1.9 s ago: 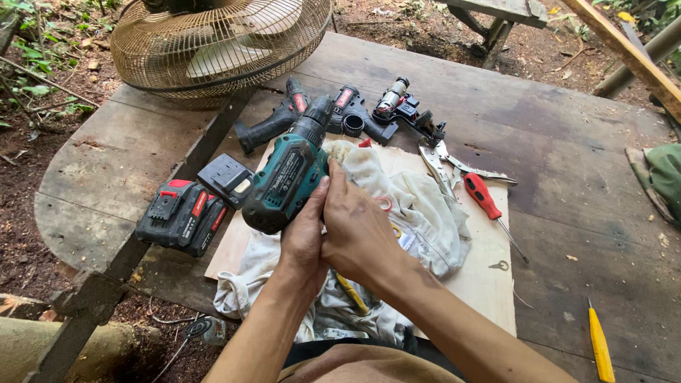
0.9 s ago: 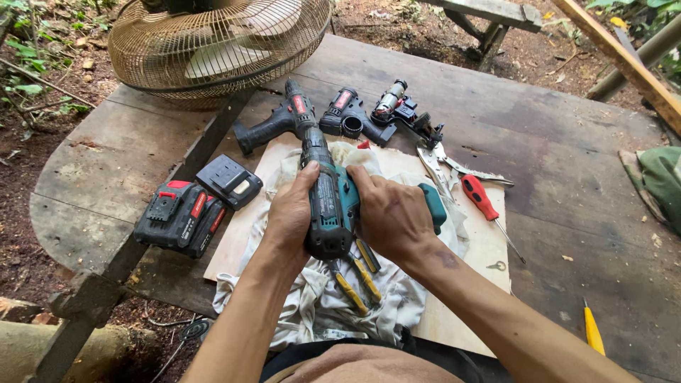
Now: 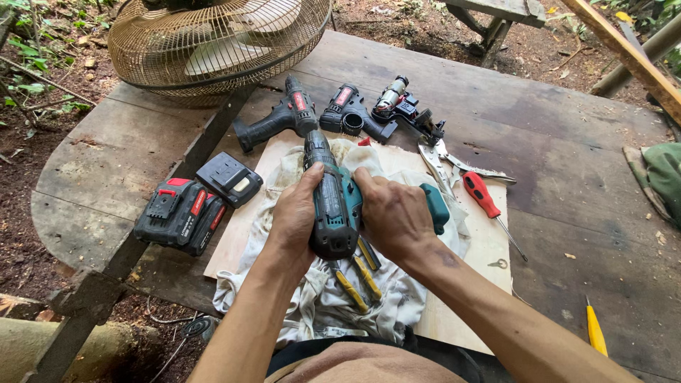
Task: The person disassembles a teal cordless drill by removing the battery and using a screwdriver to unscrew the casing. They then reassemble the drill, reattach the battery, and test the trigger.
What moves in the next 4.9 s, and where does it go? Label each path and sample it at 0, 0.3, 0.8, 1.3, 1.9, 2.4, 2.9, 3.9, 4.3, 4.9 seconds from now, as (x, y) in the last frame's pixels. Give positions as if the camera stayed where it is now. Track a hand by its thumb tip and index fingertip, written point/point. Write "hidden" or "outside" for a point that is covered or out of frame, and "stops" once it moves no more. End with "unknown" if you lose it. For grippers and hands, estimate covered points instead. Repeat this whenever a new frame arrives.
teal cordless drill: (340, 202) (324, 195) (324, 192) (334, 189) (337, 195) (332, 203) (334, 199) (348, 209) (352, 210) (343, 207)
left hand: (316, 165)/(335, 178) (320, 163)/(329, 175) (238, 160)/(267, 151) (342, 200)/(349, 201) (339, 202)/(353, 207) (337, 205)/(352, 212) (341, 205)/(353, 209) (349, 208)/(364, 224) (359, 213)/(365, 227) (360, 216)/(365, 230)
right hand: (357, 202)/(363, 186) (345, 229)/(351, 195) (332, 220)/(339, 224) (332, 217)/(341, 227) (376, 206)/(373, 211) (416, 206)/(418, 206) (411, 209)/(415, 206) (435, 184)/(439, 177) (375, 190)/(372, 184) (348, 205)/(351, 198)

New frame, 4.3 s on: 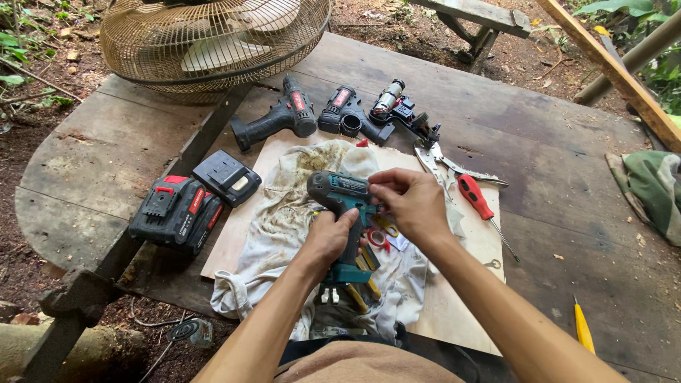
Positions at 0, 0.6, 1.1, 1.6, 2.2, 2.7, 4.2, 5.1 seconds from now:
teal cordless drill: (347, 207) (339, 205) (337, 205) (338, 204) (336, 204) (335, 204) (318, 199) (317, 198)
small black and yellow screwdriver: (369, 255) (369, 255) (369, 255) (369, 255) (369, 255) (369, 255) (370, 199) (357, 170)
left hand: (355, 210)/(359, 225) (356, 214)/(360, 228) (355, 213)/(357, 229) (357, 212)/(355, 230) (355, 210)/(356, 232) (347, 213)/(351, 226) (319, 202)/(326, 211) (323, 203)/(327, 213)
right hand: (373, 187)/(370, 181) (346, 201)/(348, 195) (348, 201)/(347, 195) (349, 203)/(350, 198) (344, 204)/(346, 200) (358, 199)/(355, 192) (369, 196)/(383, 198) (337, 173)/(351, 172)

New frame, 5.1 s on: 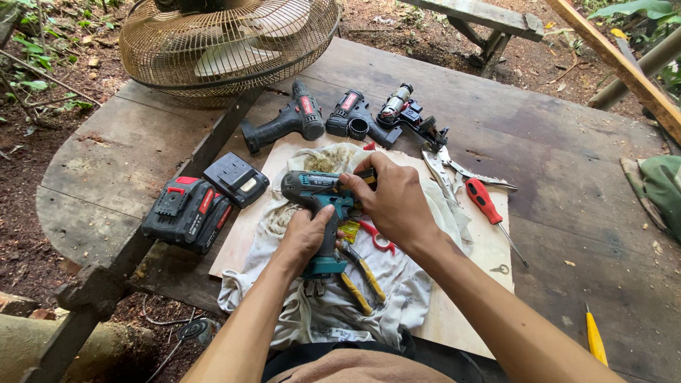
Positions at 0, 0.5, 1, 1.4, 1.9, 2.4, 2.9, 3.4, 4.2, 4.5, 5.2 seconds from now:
small black and yellow screwdriver: (363, 174) (355, 174) (351, 167) (350, 165) (351, 167) (344, 174) (350, 173) (348, 169) (360, 175) (355, 184) (360, 190)
right hand: (344, 177)/(357, 176) (344, 181)/(355, 171) (348, 173)/(354, 151) (360, 167)/(358, 130) (361, 162)/(363, 148) (345, 167)/(352, 151) (356, 171)/(364, 153) (348, 169)/(354, 151) (347, 184)/(373, 177) (348, 200)/(367, 191) (346, 204)/(359, 177)

